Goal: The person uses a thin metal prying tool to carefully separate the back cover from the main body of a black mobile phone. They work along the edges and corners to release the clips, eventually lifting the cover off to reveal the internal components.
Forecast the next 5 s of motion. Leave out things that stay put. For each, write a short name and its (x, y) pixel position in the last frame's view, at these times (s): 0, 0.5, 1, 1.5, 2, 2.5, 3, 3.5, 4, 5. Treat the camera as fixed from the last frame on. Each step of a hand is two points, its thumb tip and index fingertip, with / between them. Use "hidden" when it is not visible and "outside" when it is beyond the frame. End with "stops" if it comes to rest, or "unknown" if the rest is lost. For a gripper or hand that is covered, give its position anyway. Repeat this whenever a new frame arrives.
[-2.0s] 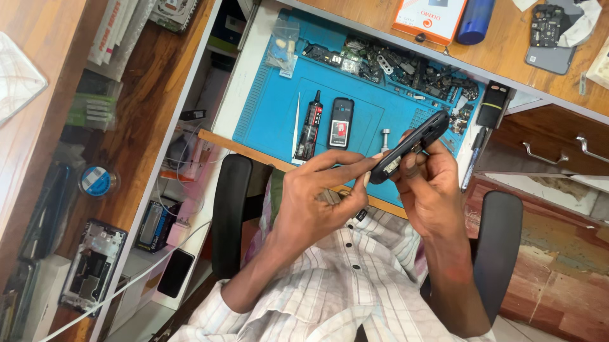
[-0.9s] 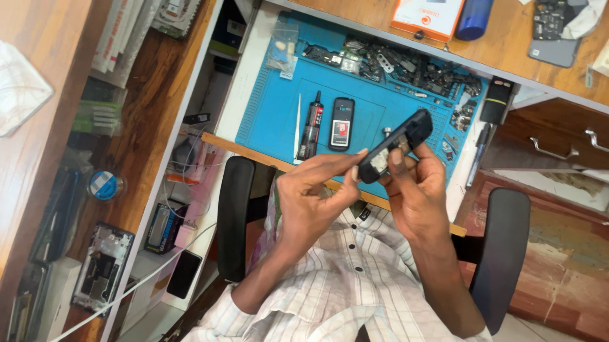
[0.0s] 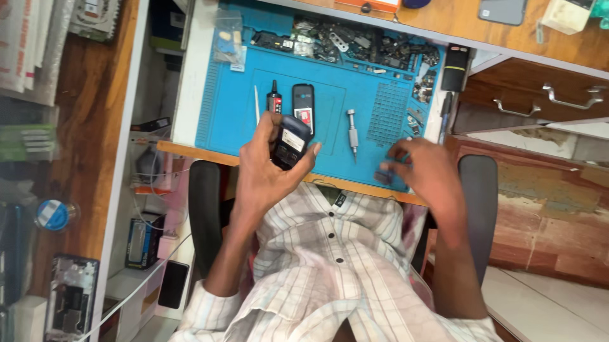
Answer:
black mobile phone with open battery compartment: (290, 143) (302, 145) (311, 165) (311, 158) (308, 155) (314, 157) (315, 160) (312, 152) (302, 160) (305, 151)
small thin metal prying tool: (383, 177) (367, 171) (352, 146) (347, 143) (348, 141) (340, 149) (349, 150) (347, 140) (343, 149) (335, 140)
left hand: (318, 148)/(294, 125) (326, 149)/(305, 126) (318, 152)/(320, 148) (326, 145)/(322, 136) (327, 147)/(310, 125) (328, 154)/(315, 135) (331, 159)/(318, 139) (329, 147)/(318, 131) (308, 141)/(310, 131) (313, 148)/(298, 129)
right hand: (384, 166)/(393, 157) (373, 177)/(376, 170) (362, 147)/(365, 138) (353, 146)/(365, 139) (355, 145)/(369, 142) (340, 158)/(348, 156) (353, 155)/(360, 154) (352, 143)/(356, 147) (352, 151)/(362, 140) (342, 146)/(351, 147)

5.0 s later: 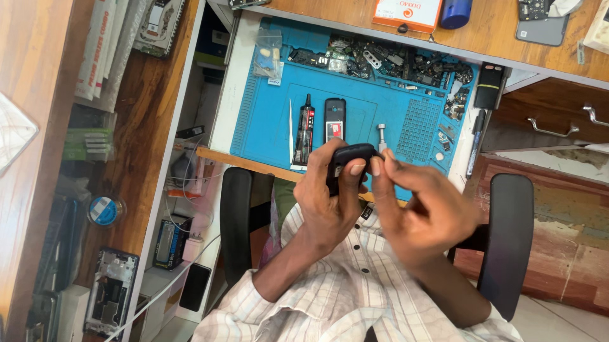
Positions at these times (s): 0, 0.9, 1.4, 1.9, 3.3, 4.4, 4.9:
black mobile phone with open battery compartment: (350, 164) (358, 179) (356, 177) (347, 174) (362, 185) (362, 193) (351, 175)
small thin metal prying tool: (380, 156) (394, 168) (392, 170) (385, 170) (389, 179) (383, 189) (391, 162)
left hand: (358, 162)/(344, 143) (363, 167)/(365, 148) (360, 171)/(366, 151) (367, 177)/(348, 152) (384, 198)/(363, 166) (373, 206)/(357, 181) (362, 183)/(344, 165)
right hand: (385, 162)/(394, 163) (399, 174)/(407, 165) (398, 173)/(406, 163) (396, 169)/(409, 156) (401, 181)/(402, 169) (393, 194)/(390, 180) (401, 166)/(400, 153)

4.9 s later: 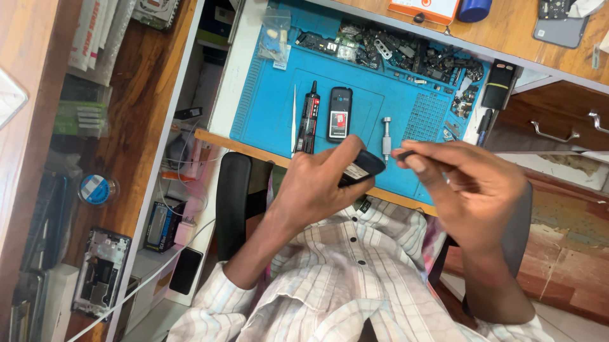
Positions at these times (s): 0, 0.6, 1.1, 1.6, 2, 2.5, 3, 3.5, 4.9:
black mobile phone with open battery compartment: (360, 168) (362, 171) (366, 173) (368, 173) (366, 172) (367, 168) (371, 178) (375, 182) (357, 166)
small thin metal prying tool: (404, 157) (389, 163) (389, 161) (393, 165) (391, 164) (381, 160) (388, 170) (392, 175) (386, 162)
left hand: (369, 177)/(354, 157) (371, 182)/(357, 161) (376, 186)/(360, 162) (376, 187)/(361, 161) (375, 185)/(361, 161) (369, 182)/(353, 163) (373, 190)/(356, 169) (378, 197)/(364, 171) (376, 170)/(363, 153)
right hand: (415, 162)/(416, 148) (396, 167)/(403, 154) (397, 166)/(405, 151) (401, 167)/(409, 153) (400, 165)/(406, 152) (386, 173)/(389, 160) (397, 176)/(395, 160) (402, 180)/(398, 166) (387, 171)/(396, 160)

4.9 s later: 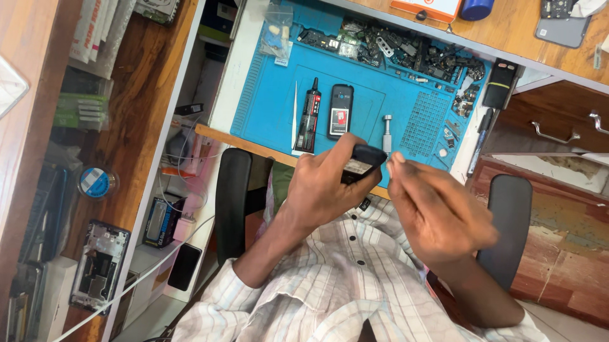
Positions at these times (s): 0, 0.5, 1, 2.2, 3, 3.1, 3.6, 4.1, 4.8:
black mobile phone with open battery compartment: (360, 164) (364, 176) (377, 167) (368, 160) (374, 159) (373, 160) (366, 165) (373, 167) (369, 171)
small thin metal prying tool: (389, 160) (394, 175) (414, 147) (400, 158) (398, 157) (396, 158) (398, 160) (406, 160) (402, 156)
left hand: (379, 168)/(366, 151) (379, 186)/(363, 164) (400, 184)/(396, 127) (350, 128)/(369, 130) (370, 150)/(364, 134) (375, 155)/(363, 137) (355, 145)/(364, 135) (360, 148)/(368, 136) (360, 156)/(367, 139)
right hand: (390, 169)/(399, 158) (403, 178)/(402, 165) (422, 151)/(417, 146) (408, 169)/(415, 157) (399, 159)/(413, 158) (391, 161)/(405, 165) (404, 162)/(413, 159) (411, 165)/(425, 160) (407, 159)/(413, 151)

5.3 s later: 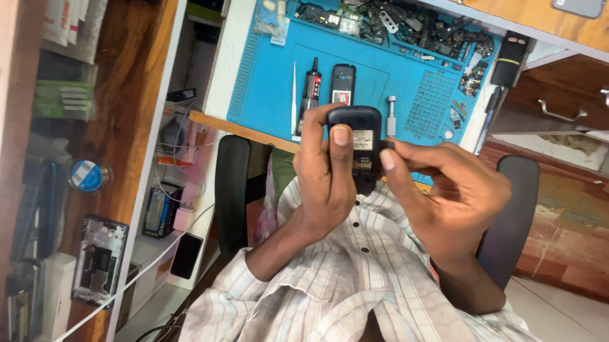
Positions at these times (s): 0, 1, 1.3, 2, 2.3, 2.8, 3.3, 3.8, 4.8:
small thin metal prying tool: (387, 146) (390, 144) (392, 145) (393, 149) (392, 147) (393, 147) (384, 159) (373, 170) hidden
left hand: (339, 129)/(345, 114) (350, 137)/(342, 118) (345, 134)/(343, 116) (348, 137)/(346, 118) (358, 140)/(351, 123) (353, 134)/(352, 120) (382, 134)/(359, 113) (381, 146)/(359, 132) (358, 140)/(355, 124)
right hand: (393, 158)/(403, 147) (394, 154)/(406, 148) (396, 154)/(407, 143) (395, 159)/(411, 148) (393, 159)/(407, 149) (397, 159)/(403, 154) (384, 167)/(387, 156) (374, 179)/(381, 170) (364, 176)/(363, 168)

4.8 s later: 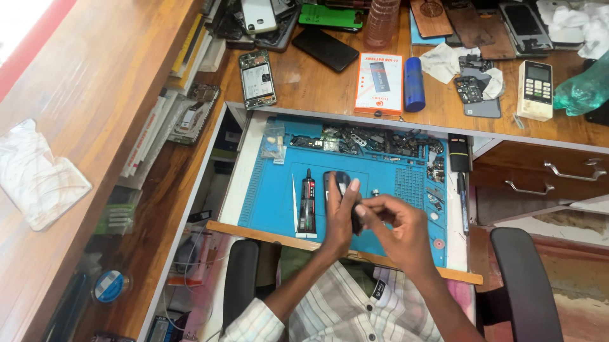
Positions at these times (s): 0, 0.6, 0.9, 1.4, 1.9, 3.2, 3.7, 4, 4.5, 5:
black mobile phone with open battery compartment: (346, 199) (350, 182) (355, 180) (356, 190) (356, 193) (355, 200) (357, 194) (357, 194) stops
small thin metal prying tool: hidden (391, 199) (389, 194) (398, 201) (383, 207) (382, 215) (389, 214) (385, 215) (381, 214) (376, 210)
left hand: (350, 183)/(346, 174) (337, 167)/(345, 163) (342, 169)/(343, 141) (327, 164)/(343, 156) (331, 167)/(346, 165) (335, 179)/(343, 173) (331, 164)/(350, 167) (332, 167)/(347, 167) (334, 179)/(342, 172) (353, 191)/(344, 180)
right hand: (359, 211)/(358, 205) (404, 197)/(398, 192) (393, 197)/(396, 190) (399, 209)/(409, 194) (388, 215)/(400, 201) (390, 221)/(396, 211) (397, 219)/(406, 206) (391, 218)/(403, 206) (385, 217)/(395, 210) (383, 217)/(390, 213)

